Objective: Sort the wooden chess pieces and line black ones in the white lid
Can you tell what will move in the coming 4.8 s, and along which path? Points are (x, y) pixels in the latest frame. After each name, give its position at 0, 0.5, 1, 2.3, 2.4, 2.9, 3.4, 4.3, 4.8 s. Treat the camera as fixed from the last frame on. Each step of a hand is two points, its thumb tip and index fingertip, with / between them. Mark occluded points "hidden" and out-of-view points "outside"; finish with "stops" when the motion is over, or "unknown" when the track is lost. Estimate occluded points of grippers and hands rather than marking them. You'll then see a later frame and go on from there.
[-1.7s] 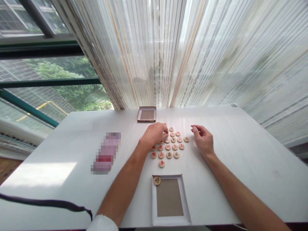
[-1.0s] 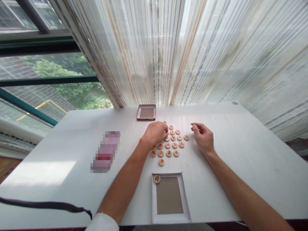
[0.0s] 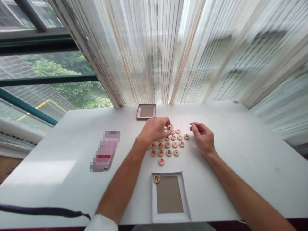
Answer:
wooden chess piece with black 士 character: (169, 128) (177, 135) (169, 148) (165, 152) (165, 152) (166, 151) (167, 152) (171, 148) (172, 149)
left hand: (171, 129)/(169, 127) (180, 138)/(179, 135) (168, 153)/(171, 145) (164, 159)/(166, 149) (164, 159)/(166, 148) (164, 157)/(165, 148) (162, 155)/(163, 147) (154, 185)/(158, 171) (157, 182)/(162, 177)
right hand: (192, 125)/(190, 124) (181, 136)/(180, 134) (171, 148)/(170, 146) (168, 157)/(166, 150) (168, 157)/(166, 150) (169, 156)/(165, 148) (170, 154)/(168, 149) (170, 152)/(168, 146) (172, 150)/(170, 146)

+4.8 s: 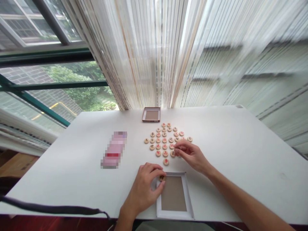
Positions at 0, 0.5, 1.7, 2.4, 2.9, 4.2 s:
wooden chess piece with black 士 character: (177, 150) (187, 160) (190, 170) (171, 181) (168, 178) (168, 177)
right hand: (176, 150)/(174, 147) (187, 167)/(184, 156) (191, 172)/(191, 171) (176, 185)/(169, 182) (172, 181)/(169, 181) (171, 176)/(169, 182)

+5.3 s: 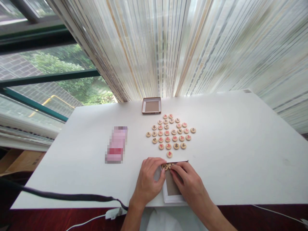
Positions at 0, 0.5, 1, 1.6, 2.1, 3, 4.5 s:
right hand: (174, 171)/(169, 169) (171, 170)/(166, 168) (171, 168)/(167, 169) (180, 171)/(175, 169) (176, 169)/(174, 164) stops

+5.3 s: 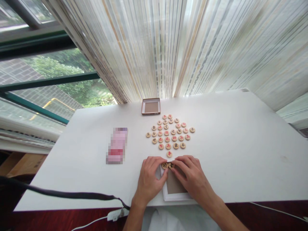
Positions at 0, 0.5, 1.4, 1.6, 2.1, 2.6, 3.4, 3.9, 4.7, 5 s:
wooden chess piece with black 象 character: (176, 146) (176, 146) (183, 153) (189, 153) (194, 152) (196, 151) (196, 150) (197, 151) (177, 150) (178, 151)
left hand: (165, 169)/(168, 162) (163, 165)/(166, 161) (161, 163)/(166, 162) (161, 163)/(166, 162) (162, 163)/(166, 161) (153, 146)/(157, 143) (155, 117)/(154, 113) (150, 125)/(151, 121) (176, 153)/(176, 148) (176, 154)/(178, 148)
right hand: (174, 167)/(172, 163) (184, 152)/(177, 147) (189, 160)/(180, 155) (196, 160)/(188, 155) (197, 155)/(193, 151) (198, 154)/(194, 148) (198, 156)/(196, 148) (199, 155)/(196, 147) (181, 155)/(178, 149) (181, 155)/(178, 148)

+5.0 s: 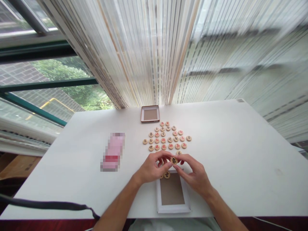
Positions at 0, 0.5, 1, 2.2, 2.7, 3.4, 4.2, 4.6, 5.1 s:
wooden chess piece with black 象 character: (174, 160) (174, 161) (174, 162) (188, 169) (187, 168) (187, 166) (188, 165) (189, 168) (182, 172)
left hand: (172, 163)/(174, 156) (172, 164)/(175, 157) (173, 167)/(173, 159) (166, 180)/(168, 173) (166, 179)/(168, 173) (156, 178)/(159, 173) stops
right hand: (177, 165)/(174, 157) (178, 165)/(174, 158) (177, 166)/(176, 160) (186, 170)/(187, 168) (185, 171)/(182, 164) (186, 170)/(182, 162) (190, 166)/(188, 161) (189, 170)/(189, 168) (186, 179)/(184, 175)

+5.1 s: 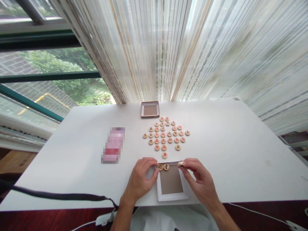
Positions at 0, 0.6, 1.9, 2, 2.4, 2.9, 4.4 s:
wooden chess piece with black 象 character: (181, 164) (173, 168) stops
left hand: (156, 169)/(159, 165) (156, 169)/(159, 165) (156, 169)/(159, 165) (156, 169)/(159, 166) (157, 169)/(159, 167) (156, 169)/(159, 166) (144, 137)/(145, 131)
right hand: (185, 169)/(183, 166) (176, 170)/(174, 171) (175, 169)/(172, 168) (175, 168)/(172, 168) (174, 167)/(171, 167) (176, 167)/(173, 167) (190, 161)/(186, 158)

